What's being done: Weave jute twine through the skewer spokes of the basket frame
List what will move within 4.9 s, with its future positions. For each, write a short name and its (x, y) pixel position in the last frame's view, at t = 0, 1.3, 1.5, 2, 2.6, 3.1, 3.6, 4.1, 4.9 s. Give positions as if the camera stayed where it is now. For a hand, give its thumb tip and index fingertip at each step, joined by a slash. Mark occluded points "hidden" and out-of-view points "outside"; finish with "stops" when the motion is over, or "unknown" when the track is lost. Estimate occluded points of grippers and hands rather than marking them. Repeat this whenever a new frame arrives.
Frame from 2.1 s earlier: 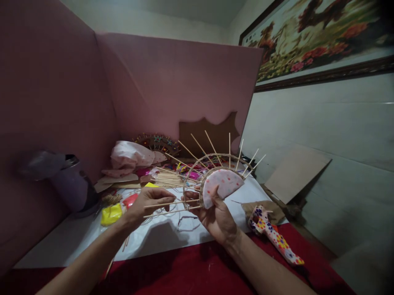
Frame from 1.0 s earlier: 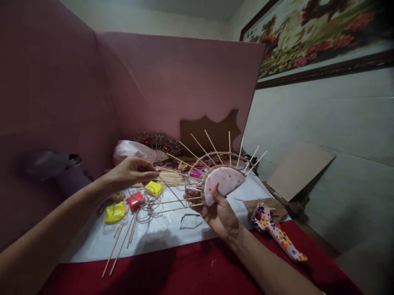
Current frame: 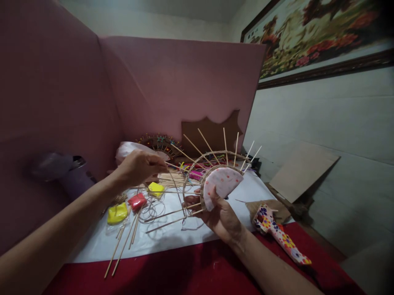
half-round basket frame with skewer spokes: (215, 179) (210, 182) (208, 183) (205, 184) (204, 185) (203, 191) (199, 195) (196, 195) (192, 197)
jute twine strand: (176, 188) (172, 186) (171, 184) (176, 181) (170, 179) (174, 176) (172, 171) (165, 170) (172, 169)
left hand: (168, 169)/(166, 171) (165, 167)/(162, 169) (163, 163)/(161, 165) (176, 162)/(175, 164) (163, 153)/(164, 153) (170, 165)/(168, 167) (173, 163)/(171, 166) (158, 149)/(154, 152) (175, 151)/(175, 152)
right hand: (211, 186)/(196, 193) (210, 189)/(192, 199) (205, 190)/(190, 199) (200, 193)/(185, 206) (201, 195)/(188, 205) (205, 202)/(188, 217) (203, 208)/(188, 222) (200, 203)/(183, 222) (193, 209)/(181, 226)

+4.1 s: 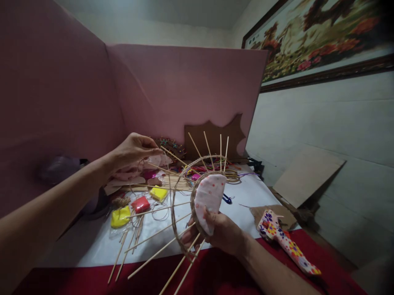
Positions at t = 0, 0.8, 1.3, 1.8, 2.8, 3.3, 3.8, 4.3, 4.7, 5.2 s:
half-round basket frame with skewer spokes: (201, 199) (196, 201) (195, 203) (195, 205) (202, 199) (218, 185) (230, 180) (247, 178) (250, 178) (250, 179)
jute twine strand: (169, 174) (176, 172) (170, 174) (172, 180) (176, 194) (186, 214) (197, 210) (188, 198) (204, 192) (205, 196)
left hand: (163, 152)/(159, 155) (180, 155)/(179, 156) (171, 158)/(166, 158) unknown
right hand: (204, 208)/(188, 227) (198, 214)/(185, 231) (204, 225)/(190, 235) (205, 230)/(191, 234) (207, 212)/(193, 223) (212, 193)/(201, 193) (219, 187)/(214, 185) (232, 181)/(229, 178) stops

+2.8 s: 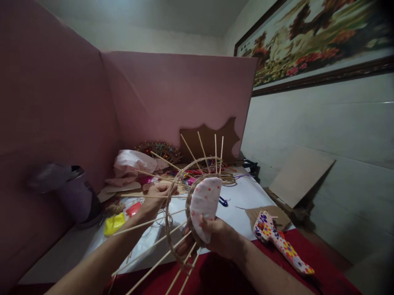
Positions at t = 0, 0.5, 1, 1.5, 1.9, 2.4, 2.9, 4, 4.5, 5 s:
half-round basket frame with skewer spokes: (197, 203) (213, 188) (225, 183) (241, 180) (243, 181) (244, 181) (244, 181) (234, 183) (205, 178) (185, 190)
jute twine strand: (171, 199) (182, 219) (193, 215) (184, 202) (199, 196) (201, 200) (202, 200) (171, 211) hidden hidden
left hand: (178, 187)/(176, 197) (183, 210)/(184, 215) (191, 221)/(193, 230) (174, 204)/(166, 215) (205, 205)/(200, 199) (200, 205)/(201, 200) (199, 213)/(203, 204) (208, 203)/(208, 208) (185, 193)/(186, 182) (172, 185)/(174, 177)
right hand: (202, 217)/(188, 228) (207, 197)/(197, 197) (214, 190)/(209, 188) (227, 184)/(224, 181) (227, 186)/(223, 181) (228, 186)/(223, 182) (229, 186)/(223, 182) (216, 194)/(204, 196) (182, 213)/(182, 200) (177, 221)/(175, 209)

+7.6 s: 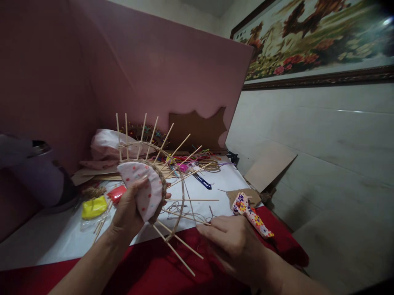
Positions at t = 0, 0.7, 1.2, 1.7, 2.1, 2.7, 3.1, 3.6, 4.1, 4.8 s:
half-round basket frame with skewer spokes: (152, 185) (148, 184) (149, 185) (146, 184) (139, 180) (138, 179) (137, 179) (141, 182) (144, 178) (142, 175)
jute twine strand: (190, 202) (190, 210) (183, 215) (183, 212) (190, 213) (180, 226) (179, 224) (184, 216) (184, 210) (192, 199)
left hand: (150, 182)/(155, 177) (145, 180)/(150, 175) (146, 181)/(153, 178) (143, 179)/(147, 176) (140, 177)/(144, 173) (144, 177)/(146, 172) (141, 177)/(143, 172) (141, 177)/(146, 172) (148, 180)/(152, 172) (156, 184)/(158, 178)
right hand: (208, 239)/(199, 236) (208, 235)/(195, 230) (191, 235)/(182, 232) (195, 231)/(184, 226) (211, 241)/(199, 235) (190, 253)/(177, 240) (186, 252)/(175, 236) (190, 225)/(181, 218) (184, 208)/(180, 208) (191, 195)/(190, 197)

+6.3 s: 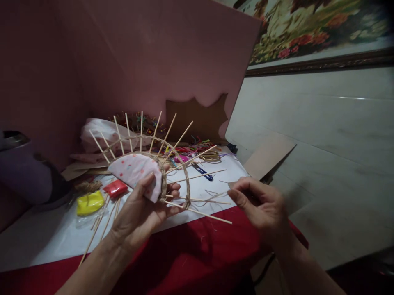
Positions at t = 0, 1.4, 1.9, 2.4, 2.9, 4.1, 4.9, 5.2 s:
half-round basket frame with skewer spokes: (144, 170) (145, 170) (140, 170) (124, 169) (127, 168) (156, 164) (167, 167) (164, 170)
jute twine strand: (212, 197) (187, 202) (181, 203) (177, 199) (175, 202) (201, 205) (204, 206) (202, 199)
left hand: (157, 177)/(166, 171) (156, 176)/(165, 172) (149, 172)/(160, 172) (140, 172)/(149, 164) (147, 173)/(159, 171) (175, 171)/(181, 173) (177, 171)/(185, 172) (175, 175)/(186, 179)
right hand: (228, 190)/(234, 200) (179, 190)/(181, 197) (179, 194)/(175, 196) (187, 194)/(180, 191) (179, 202)/(174, 204) (218, 212)/(216, 205) (213, 197)/(210, 190) (207, 195)/(202, 191)

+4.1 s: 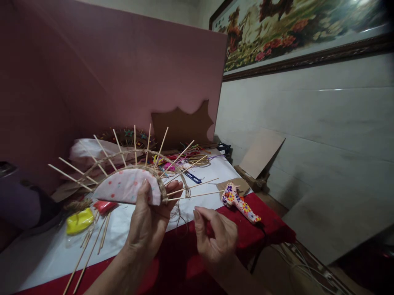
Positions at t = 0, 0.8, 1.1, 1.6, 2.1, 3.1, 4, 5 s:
half-round basket frame with skewer spokes: (134, 178) (146, 179) (146, 182) (149, 183) (151, 183) hidden (147, 183) (150, 182)
jute twine strand: (179, 211) (179, 211) (178, 205) (183, 208) (191, 211) (194, 208) (193, 203) (196, 201)
left hand: (153, 182)/(159, 182) (157, 181)/(164, 181) (157, 184)/(166, 187) (160, 185)/(173, 188) (160, 184)/(175, 193) unknown
right hand: (196, 215)/(193, 209) (187, 201)/(185, 195) (183, 200)/(179, 197) (188, 209)/(186, 206) (198, 211)/(194, 205) (196, 206)/(200, 204) (191, 199)/(193, 201) (209, 191)/(210, 193)

